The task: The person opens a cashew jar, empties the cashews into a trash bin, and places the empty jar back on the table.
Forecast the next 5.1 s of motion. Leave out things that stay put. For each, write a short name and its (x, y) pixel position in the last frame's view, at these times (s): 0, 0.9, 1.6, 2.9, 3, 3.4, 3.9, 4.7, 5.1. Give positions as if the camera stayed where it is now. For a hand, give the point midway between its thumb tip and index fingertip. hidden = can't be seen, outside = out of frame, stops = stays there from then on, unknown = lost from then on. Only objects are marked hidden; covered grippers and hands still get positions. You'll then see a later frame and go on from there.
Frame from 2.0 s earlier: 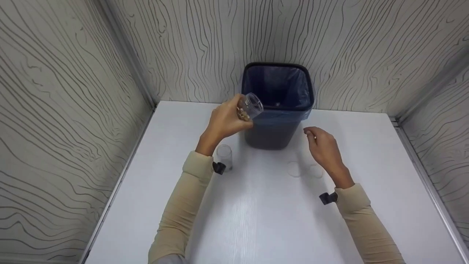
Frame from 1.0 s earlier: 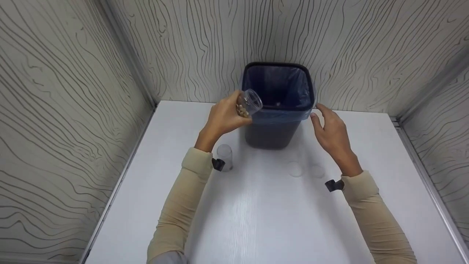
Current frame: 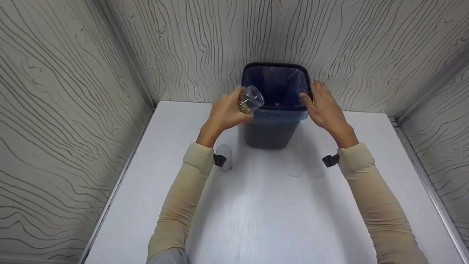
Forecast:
clear plastic cashew jar: (248, 100) (250, 100) (249, 99) (250, 95) (250, 94) (249, 92) (247, 88) stops
left hand: (254, 111) (255, 112) (255, 111) (256, 107) (256, 107) (255, 105) (252, 101) (250, 98) (250, 98)

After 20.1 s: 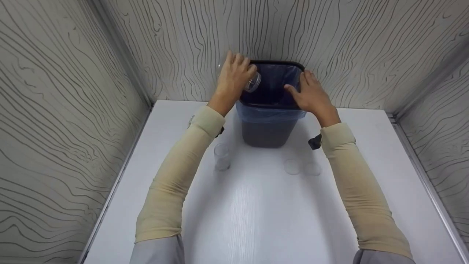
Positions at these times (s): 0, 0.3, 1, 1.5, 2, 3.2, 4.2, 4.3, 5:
clear plastic cashew jar: (251, 81) (252, 79) (252, 78) (251, 78) (249, 77) (242, 81) (236, 83) (235, 83) (230, 84)
left hand: (249, 82) (249, 80) (249, 81) (249, 81) (248, 81) (242, 85) (236, 89) (236, 89) (231, 91)

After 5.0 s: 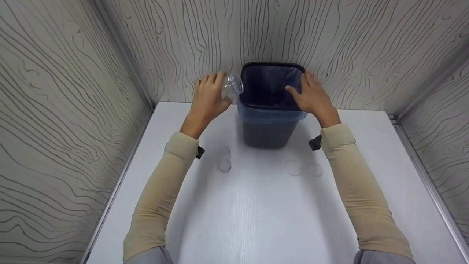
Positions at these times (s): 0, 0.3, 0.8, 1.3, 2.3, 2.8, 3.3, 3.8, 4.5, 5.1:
clear plastic cashew jar: (231, 86) (226, 89) (221, 92) (216, 94) (208, 101) (204, 104) (201, 107) (198, 114) (196, 121) (195, 127)
left hand: (232, 92) (228, 95) (224, 98) (219, 101) (213, 108) (211, 109) (209, 114) (208, 120) (207, 127) (205, 134)

